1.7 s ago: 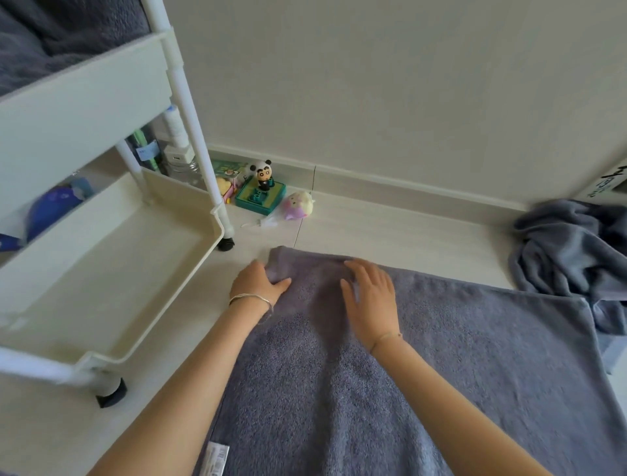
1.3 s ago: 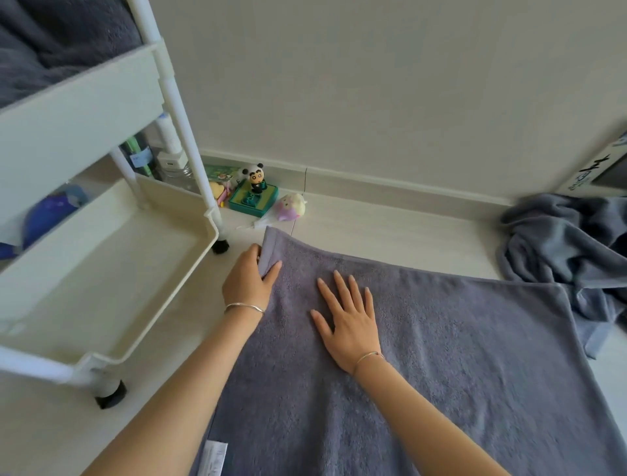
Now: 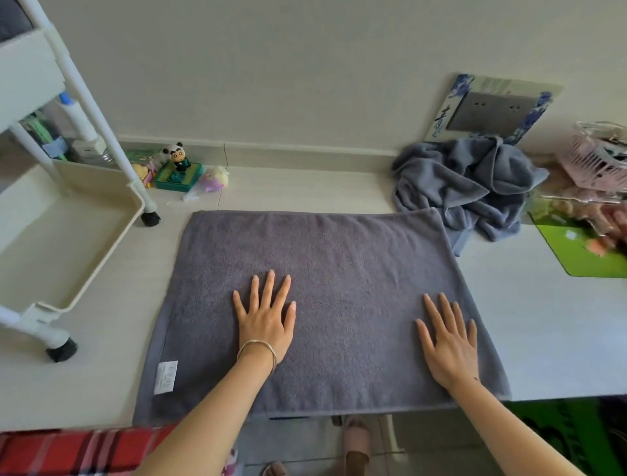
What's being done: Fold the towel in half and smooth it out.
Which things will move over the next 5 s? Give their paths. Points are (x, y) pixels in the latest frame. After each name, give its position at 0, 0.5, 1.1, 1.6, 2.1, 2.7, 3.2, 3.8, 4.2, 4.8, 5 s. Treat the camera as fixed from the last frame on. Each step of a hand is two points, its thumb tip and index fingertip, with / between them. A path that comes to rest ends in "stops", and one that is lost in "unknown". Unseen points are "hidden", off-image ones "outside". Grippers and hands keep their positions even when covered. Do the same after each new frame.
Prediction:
purple-gray towel with white label: (318, 304) (317, 315) (333, 314) (316, 330) (263, 317) (327, 306) (324, 310) (345, 332) (352, 322) (353, 327) (363, 312)
left hand: (292, 303)/(283, 279) (360, 343)/(352, 321) (370, 345)/(358, 308) (293, 256)/(319, 251) (197, 328)/(191, 327) (270, 302)/(265, 299) (263, 303)/(258, 295) (303, 281)/(296, 263) (303, 265)/(289, 251) (274, 274)/(267, 275) (282, 245)/(276, 246)
right hand: (421, 322)/(429, 295) (432, 358)/(435, 324) (472, 318)/(473, 309) (333, 279)/(321, 269) (317, 291)/(336, 271) (380, 272)/(393, 247) (325, 263)/(327, 252) (368, 262)/(364, 239) (390, 263)/(407, 254) (420, 266)/(417, 263) (445, 242)/(442, 246)

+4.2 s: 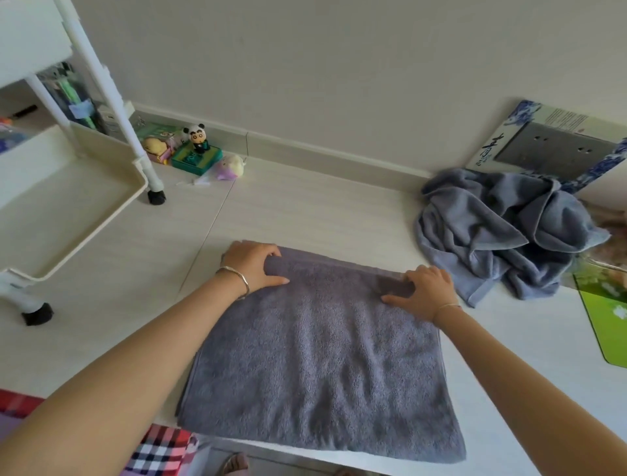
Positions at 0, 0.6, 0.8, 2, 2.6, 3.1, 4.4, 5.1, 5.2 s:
purple-gray towel with white label: (328, 348) (326, 356) (334, 347) (334, 311) (331, 320) (326, 321) (299, 318) (307, 305) (306, 305)
left hand: (289, 277)/(278, 258) (256, 280)/(249, 279) (264, 255)/(257, 256) (244, 277)/(235, 290) (229, 313)/(219, 309) (300, 344)/(299, 318) (268, 399)/(264, 354) (247, 364)/(280, 333) (246, 359)/(278, 332)
right hand: (384, 293)/(406, 287) (416, 306)/(414, 300) (447, 288)/(443, 292) (424, 320)/(442, 347) (438, 371)/(437, 385) (314, 341)/(325, 310) (326, 348)/(338, 323) (306, 443)/(300, 386) (316, 439)/(315, 395)

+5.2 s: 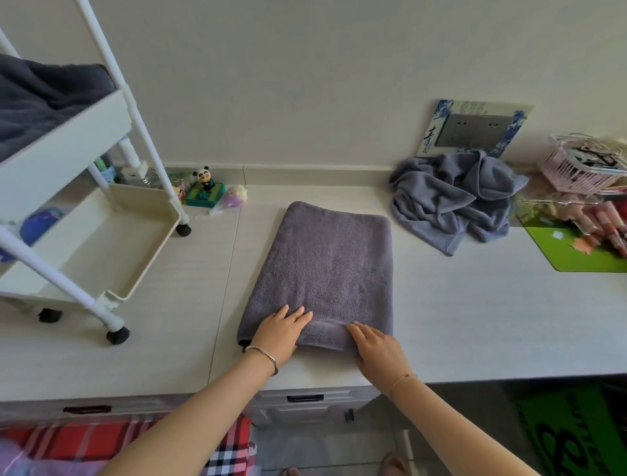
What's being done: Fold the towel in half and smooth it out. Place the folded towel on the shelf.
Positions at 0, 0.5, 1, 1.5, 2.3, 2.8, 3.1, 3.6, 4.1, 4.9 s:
purple-gray towel with white label: (328, 275) (339, 290) (334, 287) (333, 284) (330, 279) (330, 286) (333, 288) (332, 289) (299, 244) (19, 30)
left hand: (293, 327)/(312, 302) (297, 321)/(290, 318) (280, 274)/(273, 289) (275, 276)/(267, 282) (303, 260)/(294, 238) (310, 273)/(294, 251) (311, 276)/(293, 253) (291, 292)/(256, 295) (247, 250)/(246, 253) outside
right hand: (363, 372)/(353, 340) (400, 320)/(395, 315) (396, 259)/(390, 271) (391, 272)/(398, 289) (356, 261)/(357, 244) (351, 268)/(361, 247) (369, 267)/(388, 250) (385, 298)/(393, 303) (369, 251)/(357, 238) (118, 33)/(106, 56)

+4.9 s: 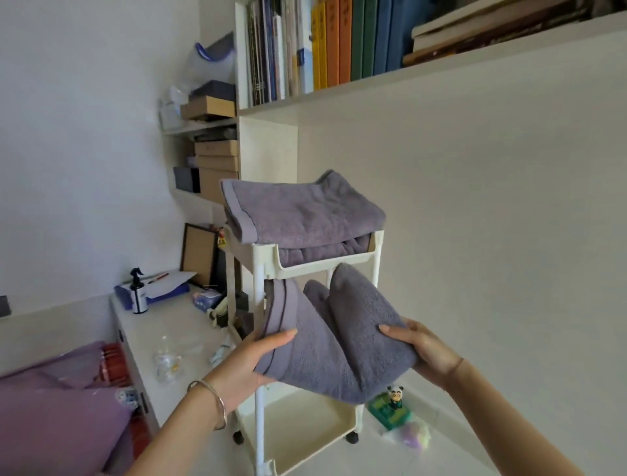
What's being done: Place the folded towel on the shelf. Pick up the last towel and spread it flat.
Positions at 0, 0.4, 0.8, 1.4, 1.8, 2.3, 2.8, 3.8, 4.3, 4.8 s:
purple-gray towel with white label: (333, 339) (338, 308) (329, 298) (315, 298) (313, 300) (306, 302) (300, 303) (307, 304) stops
left hand: (303, 332)/(300, 318) (320, 309)/(297, 291) (304, 288)/(294, 279) (284, 288)/(257, 269) (270, 319)/(272, 270) (301, 315)/(284, 304) (315, 330)/(289, 333) outside/(548, 446) outside outside
right hand: (378, 326)/(366, 326) (368, 291)/(358, 290) (345, 281)/(342, 275) (330, 272)/(332, 264) (332, 271)/(333, 265) (317, 293)/(318, 303) (329, 315)/(320, 303) outside outside outside

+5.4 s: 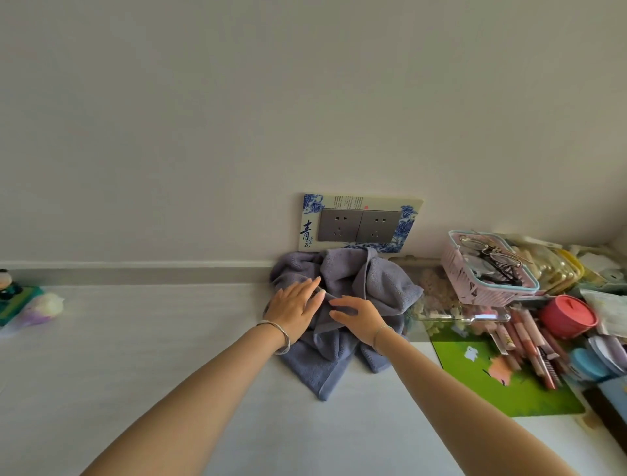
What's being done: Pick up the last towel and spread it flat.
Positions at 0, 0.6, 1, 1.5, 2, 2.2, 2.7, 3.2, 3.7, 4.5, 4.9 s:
blue-gray towel: (340, 314) (347, 328) (303, 396) hidden (208, 418) (302, 434) (284, 408) (285, 430) (327, 469) (350, 463) (364, 472)
left hand: (323, 292)/(318, 276) (350, 288)/(323, 308) (366, 211)/(318, 236) unknown
right hand: (330, 312)/(329, 301) (403, 302)/(398, 295) (344, 266)/(349, 271) unknown

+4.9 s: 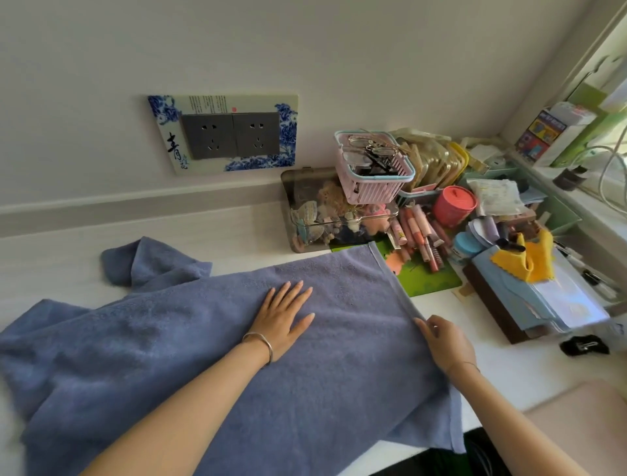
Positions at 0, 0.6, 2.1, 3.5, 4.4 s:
blue-gray towel: (230, 368) (261, 377) outside outside outside
left hand: (311, 316)/(310, 282) (77, 315)/(80, 324) unknown
right hand: (417, 318)/(427, 337) (116, 312)/(130, 286) outside/(1, 270) outside outside

